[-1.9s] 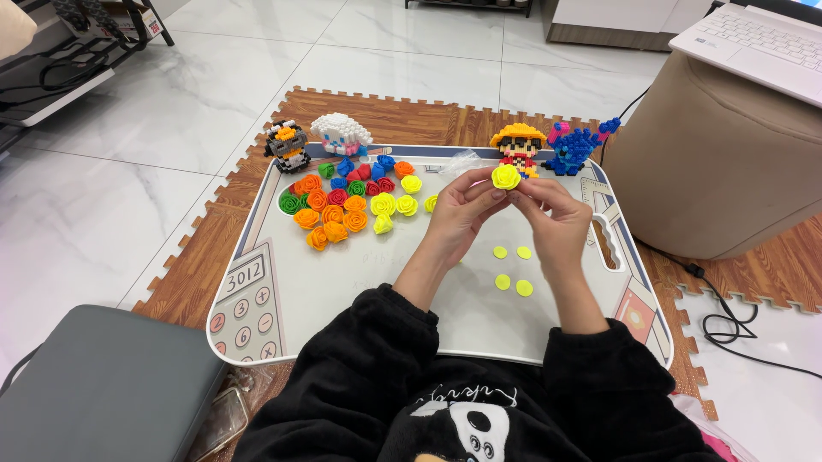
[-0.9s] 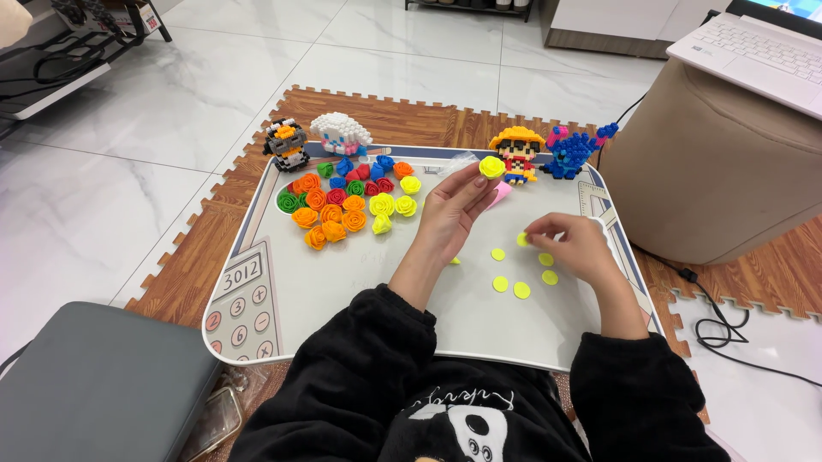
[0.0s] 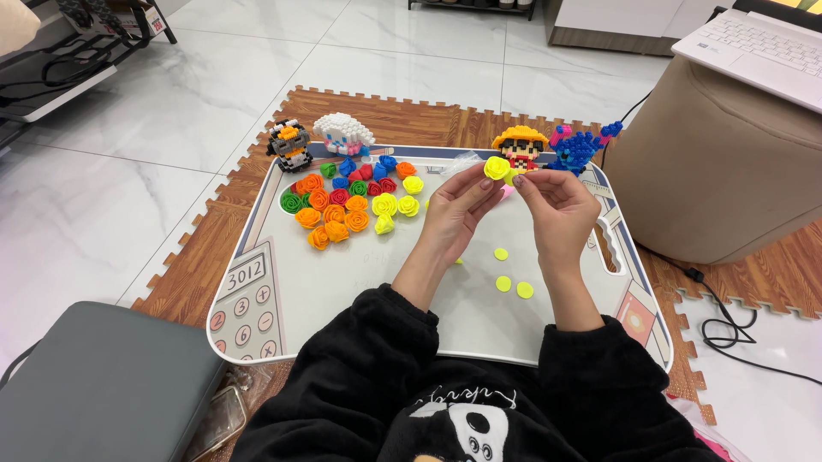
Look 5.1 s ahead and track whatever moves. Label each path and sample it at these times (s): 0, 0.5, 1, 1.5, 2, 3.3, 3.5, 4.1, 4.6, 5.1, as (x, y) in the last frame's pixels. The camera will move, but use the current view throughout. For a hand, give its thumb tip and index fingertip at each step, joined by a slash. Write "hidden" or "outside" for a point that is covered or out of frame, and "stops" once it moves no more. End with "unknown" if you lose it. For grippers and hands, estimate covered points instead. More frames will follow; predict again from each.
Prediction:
yellow clay disc: (501, 254) (501, 254) (501, 254) (501, 254) (501, 254) (509, 179) (506, 179) hidden hidden hidden
right hand: (515, 179)/(529, 175) (506, 180)/(519, 175) (497, 185)/(508, 174) (520, 172)/(516, 173) (530, 173)/(518, 175) (512, 187)/(515, 183) (509, 186)/(512, 181) (501, 188)/(510, 179) (522, 174)/(514, 180) (519, 182)/(515, 181)

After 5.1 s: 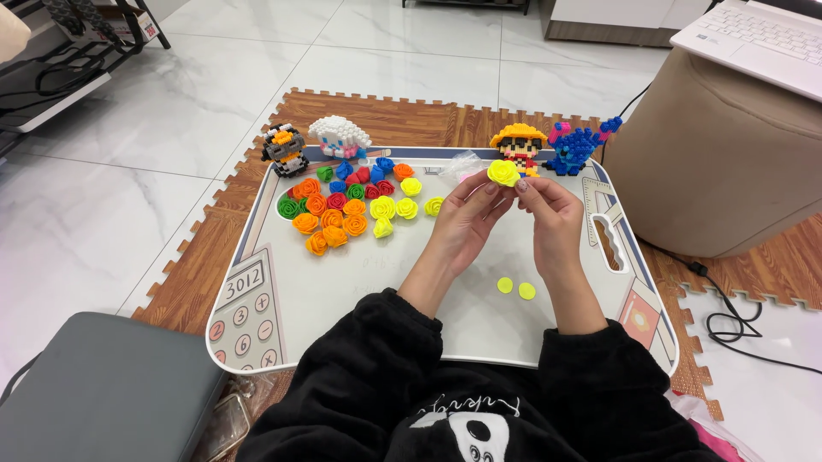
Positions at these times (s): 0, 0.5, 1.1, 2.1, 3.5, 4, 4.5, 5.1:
yellow clay rose: (503, 173) (497, 168) (495, 167) (487, 158) (492, 164) stops
yellow clay disc: (547, 258) (547, 258) (552, 226) (512, 159) hidden hidden hidden hidden
yellow clay disc: (527, 291) (527, 291) (527, 291) (527, 291) (527, 291) (527, 291) (527, 291) (536, 260)
left hand: (491, 186)/(489, 169) (485, 185)/(485, 165) (483, 180)/(484, 164) (479, 175)/(478, 155) (487, 180)/(485, 159) stops
right hand: (520, 182)/(517, 182) (559, 251)/(552, 242) (561, 235)/(563, 219) (514, 173)/(520, 166) (498, 180)/(503, 170) (521, 170)/(510, 172) (531, 255)/(528, 250) (546, 262)/(545, 250)

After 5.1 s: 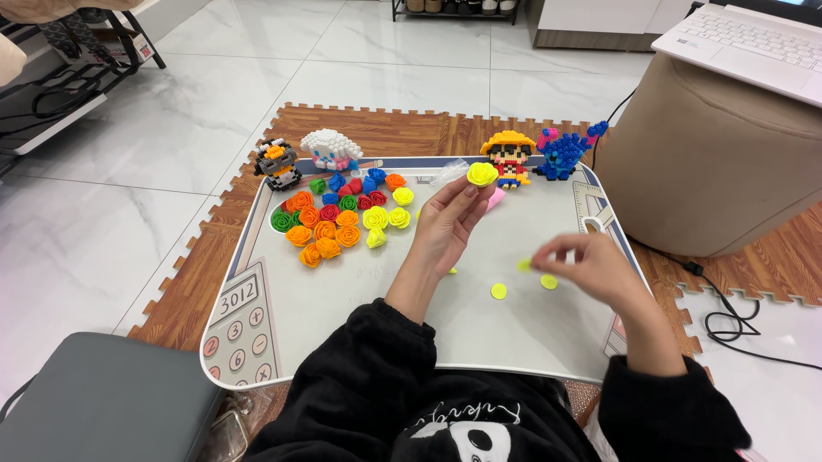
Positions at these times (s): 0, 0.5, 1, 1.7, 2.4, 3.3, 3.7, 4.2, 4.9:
yellow clay rose: (482, 173) (484, 173) (485, 174) (489, 176) (502, 186) (463, 230) (425, 237) (436, 223) (434, 223)
yellow clay disc: (525, 266) (507, 178) (497, 180) hidden hidden hidden hidden hidden hidden
left hand: (471, 191)/(472, 172) (477, 190)/(475, 169) (479, 192)/(474, 170) (484, 195)/(479, 170) (489, 198)/(491, 172) (473, 210)/(474, 190) (409, 193)/(436, 203) (401, 191)/(439, 202) (438, 212)/(435, 213)
right hand: (535, 268)/(535, 256) (509, 184)/(517, 182) (496, 186)/(503, 180) (489, 191)/(501, 175) (520, 180)/(517, 174) (486, 192)/(487, 188) (424, 263)/(417, 219) (444, 224)/(440, 202) (444, 224)/(439, 207)

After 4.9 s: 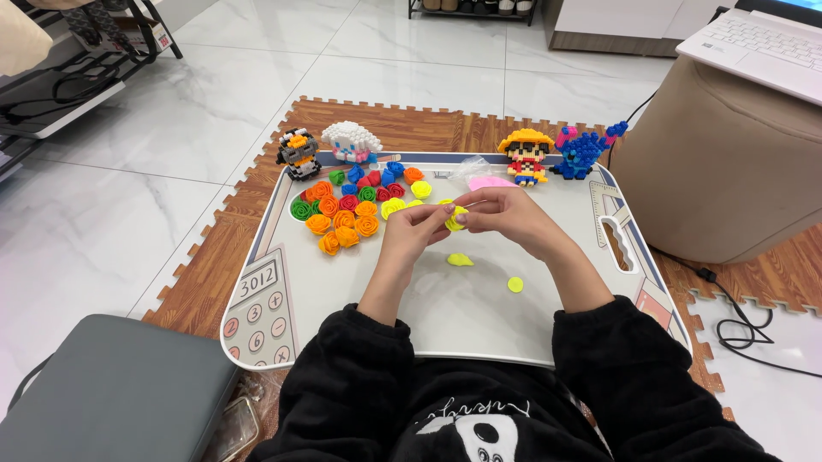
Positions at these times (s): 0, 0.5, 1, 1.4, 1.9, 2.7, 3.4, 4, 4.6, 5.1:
yellow clay rose: (455, 218) (445, 177) (442, 188) stops
yellow clay lump: (459, 259) (459, 259) (459, 259) (466, 236) (489, 228) (501, 210) (494, 214) (494, 217) (497, 214) (501, 223)
left hand: (456, 208)/(451, 209) (408, 190)/(415, 194) (446, 222)/(443, 213) (473, 248)/(469, 230) (497, 216)/(485, 230) (486, 219)/(496, 203) (486, 217)/(489, 208) (500, 204)/(481, 229) (496, 218)/(498, 194) (508, 230)/(497, 227)
right hand: (461, 221)/(457, 203) (450, 178)/(452, 170) (455, 168)/(456, 161) (491, 243)/(479, 211) (491, 235)/(488, 212) (512, 199)/(502, 209) (502, 223)/(492, 196) (489, 223)/(486, 224) (507, 198)/(509, 235) (502, 199)/(501, 233)

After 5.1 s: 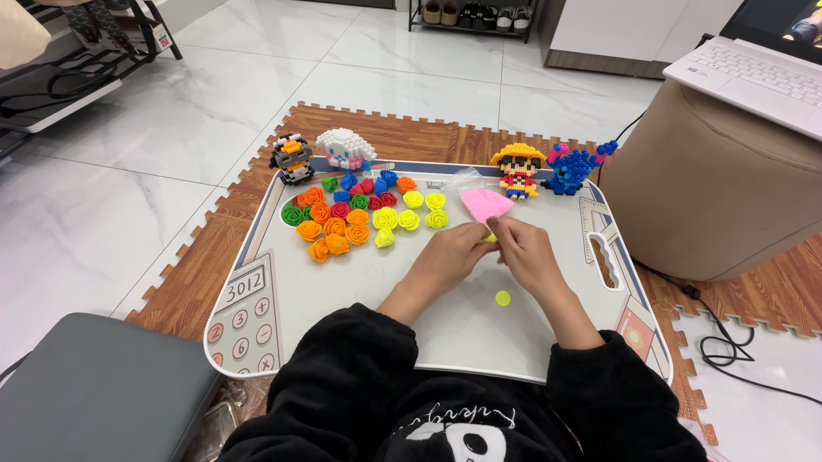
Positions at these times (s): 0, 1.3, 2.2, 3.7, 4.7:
yellow clay lump: (489, 237) (491, 240) (490, 221) (482, 232) (474, 229)
left hand: (496, 244)/(485, 241) (492, 256)/(492, 230) (493, 252)/(481, 229) (490, 244)/(496, 226) (472, 213)/(483, 223)
right hand: (491, 214)/(490, 246) (488, 230)/(491, 227) (499, 226)/(494, 207) (495, 234)/(482, 216) (551, 291)/(548, 283)

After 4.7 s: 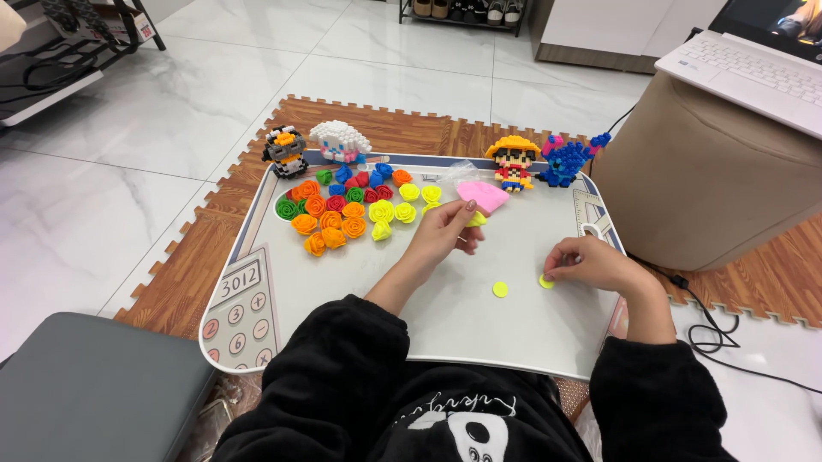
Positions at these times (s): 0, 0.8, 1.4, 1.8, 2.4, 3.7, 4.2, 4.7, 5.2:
yellow clay disc: (546, 280) (504, 248) stops
yellow clay lump: (477, 219) (473, 217) (469, 216) (466, 217) (464, 216) (477, 184) (472, 187) (469, 192) (454, 185)
tiny yellow clay ball: hidden hidden hidden hidden hidden hidden (462, 222) (460, 220) (499, 205)
left hand: (474, 203)/(485, 213) (482, 222)/(487, 226) (484, 218)/(488, 224) (485, 219)/(487, 223) (483, 217)/(486, 224) (425, 170)/(484, 165) (419, 169)/(478, 165) (420, 161)/(480, 167) (500, 217)/(494, 193)
right hand: (551, 280)/(548, 273) (490, 227)/(483, 208) (493, 218)/(489, 214) (533, 188)/(522, 209) (503, 221)/(497, 220) (459, 233)/(453, 224) (468, 223)/(465, 225) (462, 224)/(456, 219) (501, 204)/(500, 204)

